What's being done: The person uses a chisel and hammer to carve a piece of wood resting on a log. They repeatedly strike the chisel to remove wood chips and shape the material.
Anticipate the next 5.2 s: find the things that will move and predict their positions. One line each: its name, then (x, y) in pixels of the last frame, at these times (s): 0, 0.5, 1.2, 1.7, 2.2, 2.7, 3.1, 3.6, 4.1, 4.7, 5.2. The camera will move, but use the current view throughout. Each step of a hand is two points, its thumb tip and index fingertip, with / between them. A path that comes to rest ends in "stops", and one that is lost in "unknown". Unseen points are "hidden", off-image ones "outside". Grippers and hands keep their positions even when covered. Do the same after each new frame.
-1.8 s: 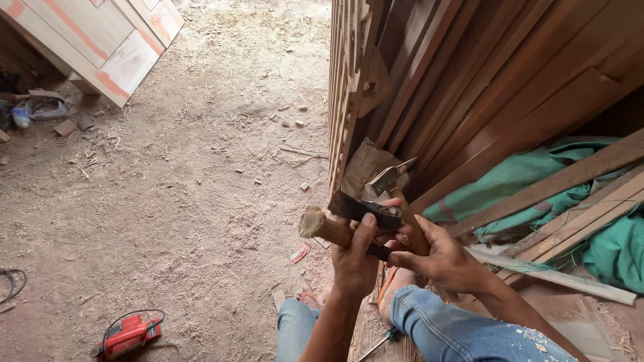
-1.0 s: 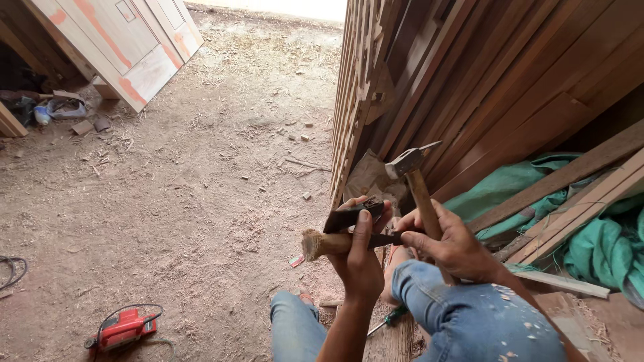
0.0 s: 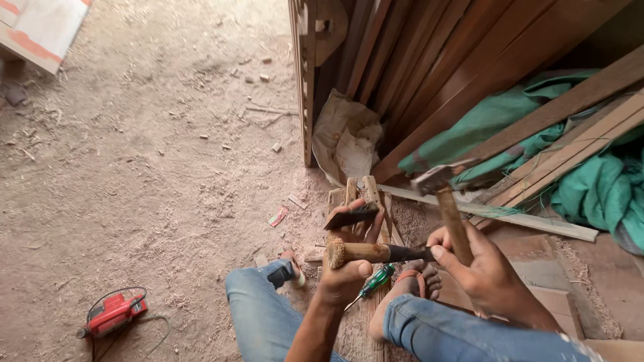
wooden-handled hammer: (452, 221) (547, 208) (531, 182) (522, 207) (556, 230) (542, 219) (469, 178) (458, 181) (459, 182) (425, 170) (458, 199)
wooden-handled chisel: (377, 253) (470, 202) (503, 209) (485, 204) (506, 209) (499, 185) (414, 167) (410, 165) (417, 160) (336, 165) (381, 207)
dark metal axe head: (351, 217) (353, 229) (367, 240) (367, 232) (380, 238) (371, 246) (372, 239) (378, 228) stops
steel hammer head: (437, 178) (559, 161) (539, 154) (533, 159) (581, 177) (571, 167) (475, 138) (467, 142) (468, 146) (423, 138) (461, 169)
left hand: (365, 266)/(352, 207) (339, 216)/(368, 212) (360, 229)/(370, 232) (373, 225)/(363, 228) (381, 237)/(376, 234) (378, 251)/(366, 250) (373, 228)/(366, 237) (393, 206)/(389, 210) (377, 190)/(383, 181) (370, 159)/(374, 171) (388, 205)/(377, 201)
right hand: (438, 252)/(444, 247) (508, 226)/(521, 229) (509, 216)/(494, 204) (506, 217)/(494, 220) (533, 237)/(520, 243) (521, 224)/(510, 228) (449, 196)/(449, 199) (437, 186)/(438, 193) (437, 185)/(438, 190) (398, 180)/(400, 178) (428, 192)/(434, 193)

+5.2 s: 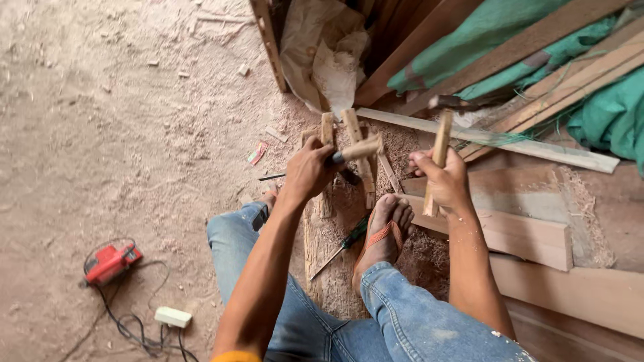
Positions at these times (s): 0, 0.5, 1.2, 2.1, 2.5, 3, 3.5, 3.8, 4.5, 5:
wooden-handled hammer: (442, 146) (456, 152) (447, 154) (473, 129) (489, 134) (491, 185) (483, 136) (478, 104) (457, 101) (442, 98)
wooden-handled chisel: (347, 154) (343, 204) (305, 204) (300, 119) (320, 120) (372, 128) (376, 134) stops
steel hammer head: (450, 103) (477, 111) (464, 113) (480, 77) (495, 85) (481, 81) (464, 76) (453, 73) (435, 75) (421, 77)
left hand: (355, 152)/(342, 146) (344, 198)/(340, 195) (323, 210)/(327, 202) (324, 140)/(326, 138) (337, 141)/(331, 147) (378, 148)/(376, 150) (383, 156)/(381, 157) (383, 157)/(376, 159) (381, 155)/(381, 151) (387, 155)/(386, 149)
right hand: (403, 137)/(411, 137) (425, 139)/(434, 142) (416, 148)/(422, 151) (445, 151)/(452, 159) (457, 161)/(463, 168) (500, 187)/(487, 197) (425, 149)/(431, 131) (435, 152)/(437, 112) (419, 142)/(412, 99) (430, 146)/(423, 109)

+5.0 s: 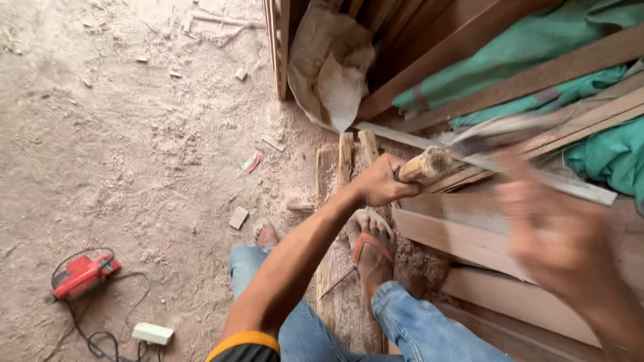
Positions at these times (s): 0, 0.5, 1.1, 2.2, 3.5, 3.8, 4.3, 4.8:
wooden-handled hammer: (513, 161) (627, 175) (587, 181) (606, 225) (571, 134) (522, 122) (413, 197) (404, 211)
wooden-handled chisel: (418, 168) (392, 138) (397, 144) (420, 160) (431, 162) (384, 131) (348, 177) (362, 179)
steel hammer head: (493, 139) (624, 117) (582, 137) (609, 158) hidden hidden hidden outside
left hand: (426, 191)/(424, 185) (410, 162)/(407, 157) (411, 163)/(404, 158) (435, 174)/(434, 163) (437, 161)/(431, 157) (395, 120)/(393, 132) (350, 177)/(344, 172) (353, 156)/(347, 164)
right hand: (495, 201)/(495, 169) (563, 207)/(592, 170) (567, 211)/(612, 170) (613, 238)/(567, 267) (562, 162)/(548, 182) (485, 135)/(478, 155) (398, 190)/(413, 199) (381, 200)/(398, 211)

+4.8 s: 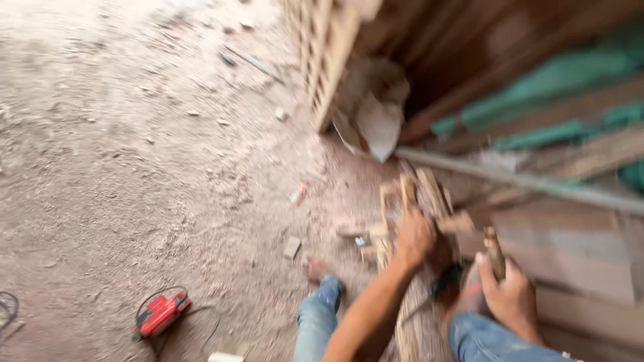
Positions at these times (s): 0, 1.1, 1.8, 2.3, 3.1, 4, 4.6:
wooden-handled hammer: (494, 251) (305, 119) (187, 35) (199, 48) (63, 121) (256, 274) outside
wooden-handled chisel: (448, 224) (64, 280) hidden hidden outside (217, 227) (330, 180)
dark metal axe head: hidden (116, 231) (157, 208) (175, 198) (53, 172) (243, 228) (324, 194)
steel hammer head: (227, 59) (227, 59) (227, 59) (213, 105) (183, 204) (302, 294) outside
left hand: (438, 205)/(431, 211) (95, 248)/(99, 249) unknown
right hand: (473, 244)/(485, 250) (302, 130)/(320, 128) (177, 39)/(190, 40) (193, 53)/(201, 58) (46, 134)/(60, 134) (255, 279)/(258, 278) outside

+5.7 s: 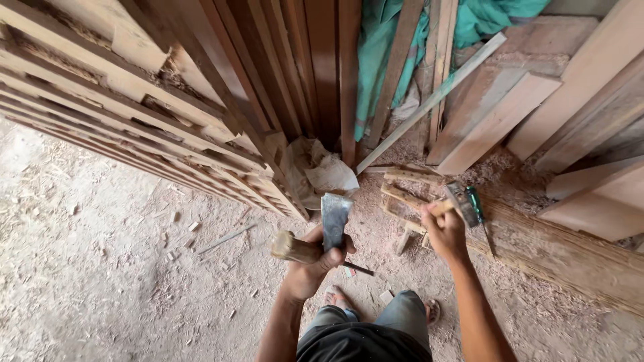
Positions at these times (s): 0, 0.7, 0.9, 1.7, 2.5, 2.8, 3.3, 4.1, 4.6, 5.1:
wooden-handled hammer: (435, 209) (589, 312) outside outside outside outside outside (606, 288) (496, 238) (505, 220)
wooden-handled chisel: (305, 251) (463, 314) (488, 317) (597, 312) (543, 248) stops
dark metal axe head: (334, 221) (526, 297) (598, 326) outside outside outside outside (551, 279) (466, 257) (452, 239)
steel hammer head: (462, 204) (597, 262) outside outside outside outside outside (555, 249) (477, 208) (485, 195)
left hand: (343, 252)/(349, 232) (507, 334)/(525, 279) (576, 357)/(576, 303) (606, 313)/(630, 316) (598, 280)/(582, 261) outside outside (545, 270)/(548, 247) (466, 243)/(473, 221) (463, 249)/(461, 240)
right hand: (419, 198)/(421, 197) (534, 305)/(553, 272) (614, 338)/(636, 309) outside outside outside outside (568, 285)/(566, 277) (480, 255)/(485, 252) (493, 231)/(490, 234)

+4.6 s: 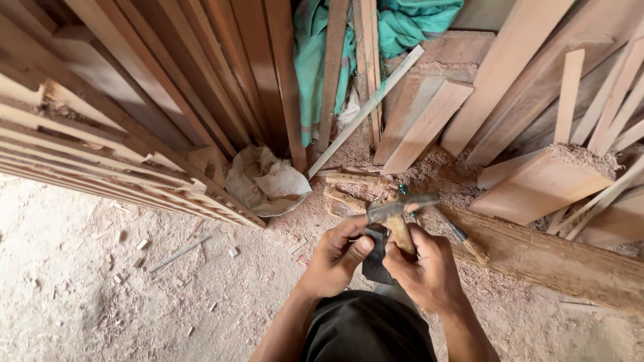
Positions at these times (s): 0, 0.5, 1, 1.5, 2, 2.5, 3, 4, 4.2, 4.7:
wooden-handled hammer: (401, 235) (416, 218) (432, 243) (430, 259) (402, 211) (410, 203) (380, 208) (381, 207) (395, 199) (392, 203)
dark metal axe head: (375, 254) (374, 238) (353, 244) (358, 221) (362, 214) stops
steel hammer head: (401, 207) (408, 194) (421, 229) (414, 249) (391, 200) (405, 191) (371, 204) (371, 199) (386, 187) (381, 193)
left hand: (372, 242)/(379, 222) (382, 246)/(383, 238) (358, 240)/(359, 239) (361, 223)/(356, 215) (362, 222)/(357, 220) (361, 218)/(362, 228) (358, 218)/(360, 223) (356, 216)/(357, 221) (359, 217)/(361, 224) (359, 218)/(360, 225)
right hand: (388, 251)/(392, 248) (406, 228)/(405, 230) (431, 250)/(428, 248) (430, 266)/(428, 259) (407, 222)/(405, 207) (396, 213)/(389, 203) (394, 217)/(385, 204) (396, 217)/(388, 200) (408, 212)/(399, 194) (403, 213)/(395, 197)

